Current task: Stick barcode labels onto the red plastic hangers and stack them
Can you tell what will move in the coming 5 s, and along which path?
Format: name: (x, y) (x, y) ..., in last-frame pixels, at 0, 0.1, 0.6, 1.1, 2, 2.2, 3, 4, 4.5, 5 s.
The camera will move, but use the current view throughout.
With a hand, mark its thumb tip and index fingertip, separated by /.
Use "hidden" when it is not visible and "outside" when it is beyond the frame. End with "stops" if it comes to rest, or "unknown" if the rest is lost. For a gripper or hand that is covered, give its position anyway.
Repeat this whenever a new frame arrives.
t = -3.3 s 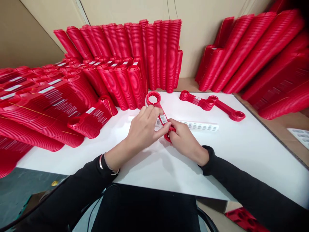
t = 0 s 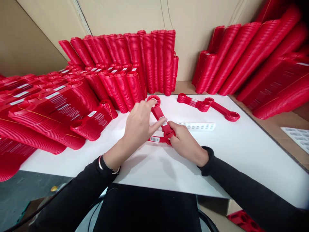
bunch of red plastic hangers: (159, 128) (158, 130) (159, 128) (161, 128) (169, 125) (165, 128) (163, 130) (162, 129) (168, 125) (169, 127)
left hand: (164, 120)/(157, 106) (161, 115)/(153, 100) (147, 110)/(149, 104) (158, 116)/(151, 109) (164, 121)/(164, 124) (166, 119)/(165, 122) (168, 119)/(165, 123) (157, 107)/(154, 102) (157, 117)/(159, 120) (164, 123)/(166, 123)
right hand: (173, 136)/(169, 135) (172, 137)/(168, 137) (175, 135)/(169, 133) (178, 132)/(172, 131) (183, 131)/(177, 129) (180, 131)/(175, 130) (179, 132)/(174, 131) (176, 134)/(170, 133) (186, 130)/(179, 129) (186, 131)/(180, 129)

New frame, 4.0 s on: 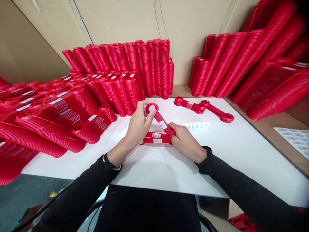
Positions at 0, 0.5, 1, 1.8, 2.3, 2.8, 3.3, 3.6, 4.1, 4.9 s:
bunch of red plastic hangers: (159, 131) (165, 128) (167, 129) (163, 131) (163, 132) (163, 131) (161, 131) (159, 133) (166, 131) (168, 134)
left hand: (154, 110)/(151, 105) (154, 120)/(156, 122) (161, 126)/(163, 126) (166, 122)/(164, 125) (166, 123)/(164, 127) (164, 123)/(164, 125) (168, 122)/(159, 112) (158, 112)/(153, 106) (160, 122)/(161, 121) (172, 122)/(170, 125)
right hand: (172, 136)/(167, 135) (182, 132)/(176, 130) (183, 133)/(177, 131) (178, 133)/(173, 132) (178, 134)/(173, 133) (177, 134)/(173, 133) (175, 134)/(172, 136) (173, 136)/(170, 138) (183, 133)/(178, 133) (185, 135)/(180, 134)

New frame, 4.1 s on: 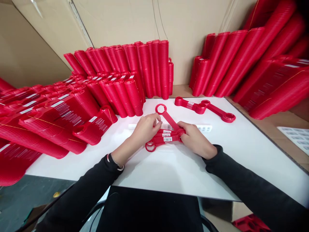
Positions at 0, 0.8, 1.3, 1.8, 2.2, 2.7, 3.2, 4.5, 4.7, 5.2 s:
bunch of red plastic hangers: (166, 132) (168, 134) (166, 136) (166, 136) (166, 135) (167, 136) (169, 135) (169, 136) (168, 136) (165, 139)
white barcode label strip: (170, 128) (170, 128) (170, 128) (170, 128) (170, 128) (170, 128) (170, 128) (167, 128) (164, 130) (164, 130)
left hand: (159, 123)/(160, 122) (171, 123)/(169, 126) (172, 123)/(170, 126) (171, 124)/(169, 127) (175, 123)/(163, 112) (161, 111)/(158, 108) (164, 124)/(161, 130) (164, 127)/(166, 128) (164, 127)/(165, 130) (172, 126)/(170, 129)

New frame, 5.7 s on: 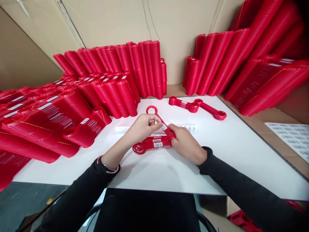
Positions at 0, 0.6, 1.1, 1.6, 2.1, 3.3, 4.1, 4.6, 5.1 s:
bunch of red plastic hangers: (157, 139) (157, 138) (161, 134) (163, 131) (162, 134) (159, 138) (158, 138) (157, 138) (161, 134)
left hand: (163, 124)/(161, 128) (160, 115)/(150, 106) (150, 111)/(148, 109) (149, 117)/(149, 111) (157, 125)/(163, 124) (164, 123)/(163, 127) (164, 124)/(163, 127) (164, 119)/(154, 106) (147, 119)/(153, 114)
right hand: (174, 137)/(170, 137) (173, 138)/(169, 137) (178, 134)/(172, 134) (182, 133)/(174, 130) (179, 135)/(173, 134) (175, 138)/(171, 136) (175, 138)/(169, 136) (174, 140)/(169, 138) (178, 135)/(173, 134)

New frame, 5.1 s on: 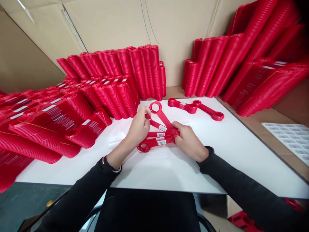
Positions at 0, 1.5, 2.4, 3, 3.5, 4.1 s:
bunch of red plastic hangers: (160, 134) (160, 139) (158, 141) stops
white barcode label strip: (150, 135) (144, 133) (146, 125) stops
left hand: (147, 120)/(152, 115) (153, 130)/(162, 130) (165, 123)/(163, 128) (165, 123)/(164, 127) (165, 125)/(163, 127) (158, 115)/(152, 104)

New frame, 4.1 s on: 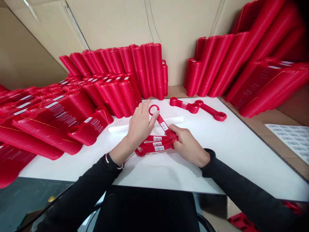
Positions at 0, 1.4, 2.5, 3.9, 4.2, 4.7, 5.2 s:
bunch of red plastic hangers: (158, 140) (161, 138) (162, 138) (158, 142) (159, 141) (157, 145) (151, 145)
white barcode label strip: (147, 124) (145, 128) (146, 128) (138, 126) stops
barcode label: hidden hidden hidden (165, 127) (165, 126) (161, 128) (152, 136)
left hand: (160, 114)/(154, 103) (159, 126)/(159, 125) (159, 129)/(160, 130) (164, 124)/(162, 128) (165, 124)/(161, 127) (156, 115)/(154, 106) (137, 135)/(140, 130)
right hand: (176, 140)/(171, 138) (179, 137)/(173, 136) (178, 138)/(173, 137) (174, 138)/(171, 138) (175, 139)/(171, 138) (175, 142)/(168, 141) (167, 143)/(162, 142)

